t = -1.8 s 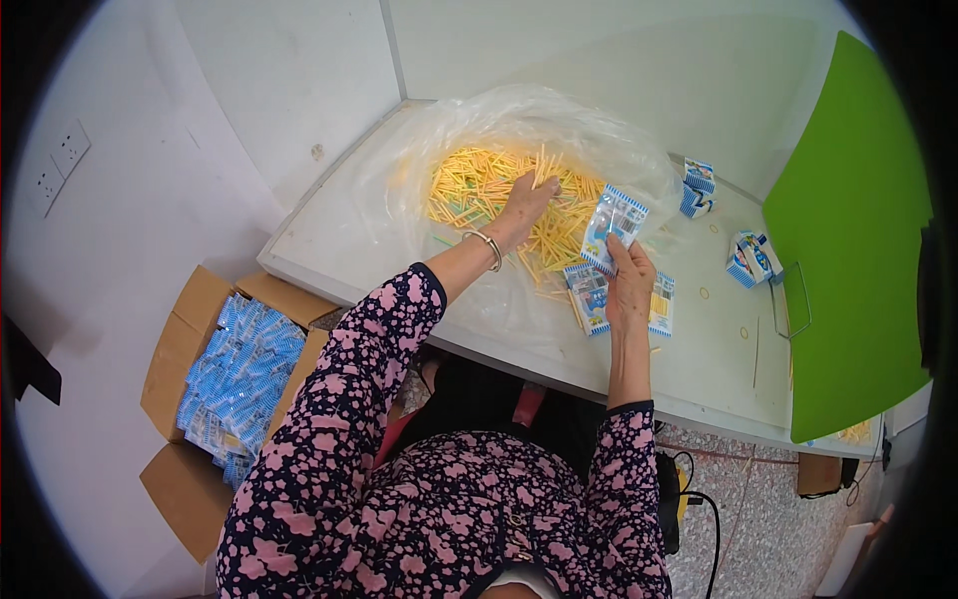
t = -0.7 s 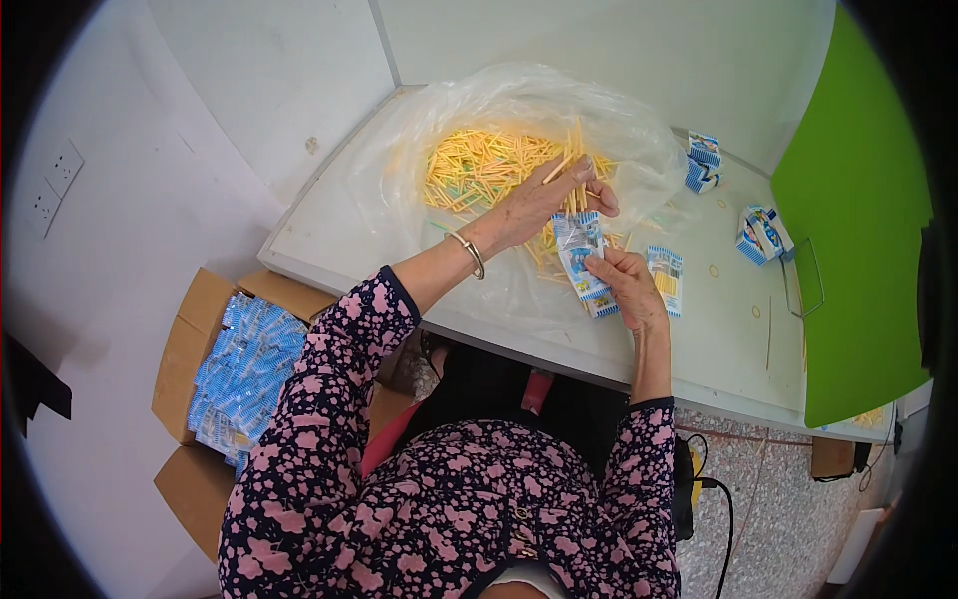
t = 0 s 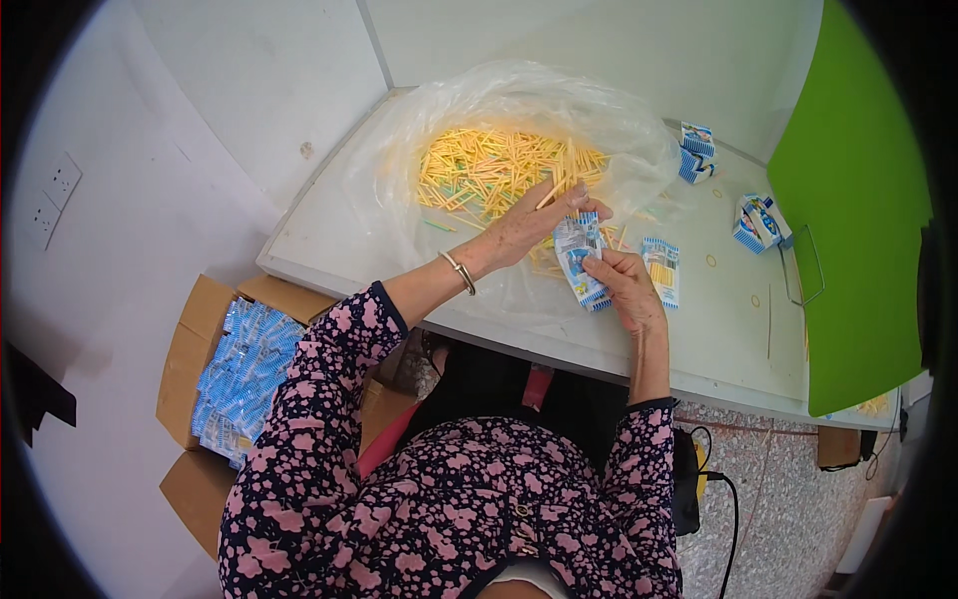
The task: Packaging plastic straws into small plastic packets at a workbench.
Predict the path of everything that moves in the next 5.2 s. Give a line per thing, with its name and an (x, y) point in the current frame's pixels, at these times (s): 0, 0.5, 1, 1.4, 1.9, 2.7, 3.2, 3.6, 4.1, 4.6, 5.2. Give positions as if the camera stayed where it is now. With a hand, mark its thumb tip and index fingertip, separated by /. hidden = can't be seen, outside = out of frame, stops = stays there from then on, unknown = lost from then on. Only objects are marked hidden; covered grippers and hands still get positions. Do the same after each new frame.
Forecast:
blue and white plastic packet: (581, 250) (579, 222) (582, 215) (571, 234) (564, 247) (585, 220) (630, 216) (617, 219) (601, 227) (617, 223) (602, 230)
bunch of yellow plastic straws: (570, 189) (578, 225) (582, 221) (571, 242) (562, 251) (583, 227) (629, 223) (617, 228) (601, 234) (617, 231) (602, 237)
small bunch of yellow plastic straws: hidden hidden hidden hidden hidden hidden hidden hidden hidden (562, 191) (560, 146)
left hand: (588, 187)/(602, 206) (570, 185)/(570, 163) (561, 162)/(566, 157) (558, 199)/(564, 190) (596, 220)/(615, 188) (597, 206)/(603, 174) (537, 212)/(530, 203) (553, 218)/(548, 214) (546, 194)/(545, 192) (555, 198)/(550, 195) (559, 163)/(568, 130)
right hand: (586, 261)/(581, 268) (590, 228)/(577, 227) (594, 222)/(581, 222) (586, 239)/(575, 244) (579, 246)/(567, 242) (592, 228)/(580, 219) (625, 228)/(615, 223) (613, 232)/(602, 227) (599, 240)/(588, 238) (612, 233)/(601, 231) (599, 240)/(589, 240)

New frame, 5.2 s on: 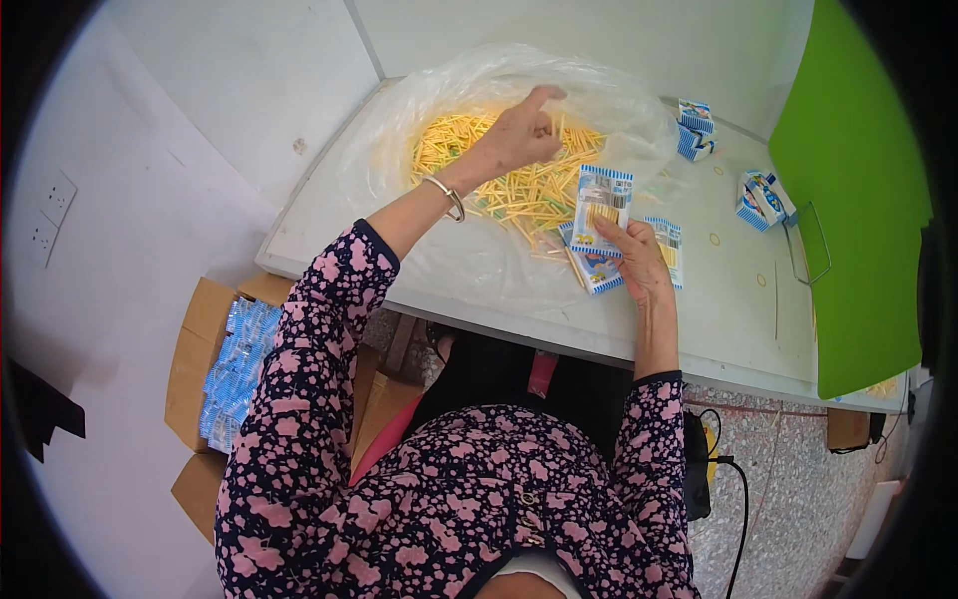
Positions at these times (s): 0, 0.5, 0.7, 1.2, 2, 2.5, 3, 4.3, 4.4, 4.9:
blue and white plastic packet: (602, 210) (587, 222) (586, 227) (587, 225) (659, 249) hidden hidden (664, 250) stops
blue and white plastic packet: (594, 262) (594, 262) (594, 262) (594, 262) (594, 262) (584, 235) (553, 213) (582, 196) (578, 200) (583, 190)
bunch of yellow plastic straws: (602, 217) (587, 229) (586, 233) (587, 232) (659, 255) hidden hidden (664, 254) stops
small bunch of yellow plastic straws: (555, 126) (597, 146) (598, 162) (589, 199) hidden hidden hidden hidden hidden hidden
left hand: (555, 143)/(562, 110) (596, 155)/(604, 132) (599, 159)/(605, 148) (596, 182)/(599, 187) (578, 185)/(579, 178) (579, 190)/(577, 184) (584, 208)/(579, 202) (502, 158)/(537, 149) (500, 154)/(540, 147) (510, 179)/(531, 156)
right hand: (599, 221)/(589, 220) (586, 230)/(577, 231) (584, 237)/(576, 235) (586, 235)/(575, 232) (663, 248)/(678, 239) (611, 247)/(626, 236) (598, 224)/(600, 224) (603, 220)/(594, 229) stops

